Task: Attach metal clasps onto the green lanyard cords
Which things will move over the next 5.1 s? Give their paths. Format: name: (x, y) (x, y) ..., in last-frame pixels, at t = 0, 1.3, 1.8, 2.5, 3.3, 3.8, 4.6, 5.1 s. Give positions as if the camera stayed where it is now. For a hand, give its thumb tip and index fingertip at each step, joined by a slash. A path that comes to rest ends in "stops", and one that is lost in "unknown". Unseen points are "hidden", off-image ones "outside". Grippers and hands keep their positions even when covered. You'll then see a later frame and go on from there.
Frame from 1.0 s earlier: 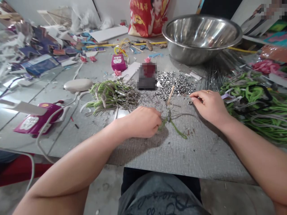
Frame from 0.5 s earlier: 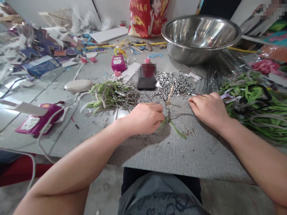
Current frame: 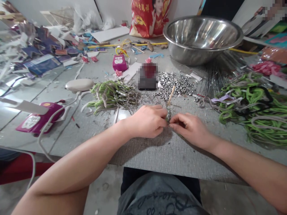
green and gray braided lanyard cord: (169, 118) (170, 120) (175, 121) (172, 121) stops
left hand: (161, 124)/(162, 128) (165, 121)/(163, 122) (180, 127)/(171, 124) (173, 118)/(167, 120) (162, 126)/(163, 126) stops
right hand: (170, 125)/(171, 127) (189, 118)/(193, 121) (175, 114)/(179, 119) (176, 120)/(169, 117) (176, 126)/(176, 129) (175, 124)/(175, 128) stops

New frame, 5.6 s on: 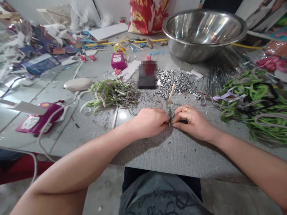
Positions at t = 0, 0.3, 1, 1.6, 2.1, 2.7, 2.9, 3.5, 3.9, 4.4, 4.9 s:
green and gray braided lanyard cord: (170, 118) (170, 118) (169, 118) (168, 119) (162, 120) (163, 120) (166, 118) (167, 118) (169, 119) (174, 119) (173, 120)
left hand: (165, 123)/(164, 125) (165, 124)/(164, 126) (162, 123)/(161, 125) (144, 121)/(143, 124) (145, 116)/(145, 114) (157, 109)/(155, 114) (164, 107)/(163, 112) (165, 106)/(163, 111) (163, 105)/(164, 101) (171, 119)/(177, 118) (170, 120)/(170, 123)
right hand: (173, 124)/(174, 126) (173, 124)/(173, 125) (170, 125)/(169, 123) (170, 125)/(170, 123) (166, 144)/(157, 124) (166, 140)/(160, 123) (171, 127)/(168, 120) (174, 117)/(176, 121) (175, 113)/(181, 120) (174, 116)/(182, 124) (175, 118)/(177, 121)

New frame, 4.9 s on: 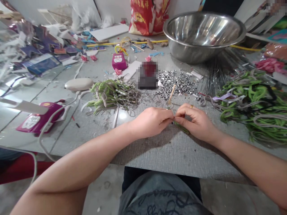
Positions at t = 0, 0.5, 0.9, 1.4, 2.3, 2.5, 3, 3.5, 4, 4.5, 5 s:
green and gray braided lanyard cord: (173, 120) (170, 119) (169, 119) (168, 118) (169, 118) (169, 118) (167, 118) (167, 118) (169, 119) (170, 120) (168, 118)
left hand: (170, 120)/(170, 123) (162, 124)/(162, 124) (163, 122)/(163, 124) (164, 123)/(164, 124) (165, 124)/(164, 124) (166, 124)/(165, 124) (157, 120)/(159, 123) (158, 117)/(166, 112) (166, 118)/(177, 103) (169, 119)/(169, 121) (162, 124)/(163, 128)
right hand: (175, 118)/(177, 121) (173, 127)/(175, 123) (170, 128)/(170, 125) (169, 128)/(167, 125) (169, 126)/(169, 124) (168, 127)/(168, 124) (169, 127)/(170, 124) (172, 124)/(171, 120) (173, 119)/(172, 111) (174, 118)/(174, 122) (168, 126)/(166, 122)

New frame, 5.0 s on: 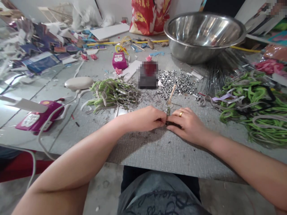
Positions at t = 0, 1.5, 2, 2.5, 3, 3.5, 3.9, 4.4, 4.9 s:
left hand: (161, 123)/(163, 128) (162, 120)/(164, 124) (162, 122)/(163, 125) (163, 120)/(165, 123) (164, 121)/(166, 123) (164, 121)/(166, 123) (164, 124)/(167, 122) (153, 118)/(162, 119) (154, 120)/(165, 118)
right hand: (168, 126)/(165, 122) (167, 129)/(167, 120) (169, 125)/(168, 123) (171, 124)/(170, 123) (169, 124)/(170, 122) (171, 123)/(171, 124) (175, 123)/(174, 126) (181, 121)/(182, 124) (190, 113)/(192, 116)

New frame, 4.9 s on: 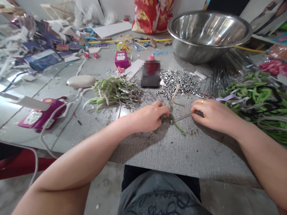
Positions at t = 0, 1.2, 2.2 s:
left hand: (156, 119)/(167, 117) (170, 122)/(169, 121) (167, 123)/(167, 122)
right hand: (193, 113)/(194, 116) (176, 127)/(174, 127) (174, 121)/(170, 120)

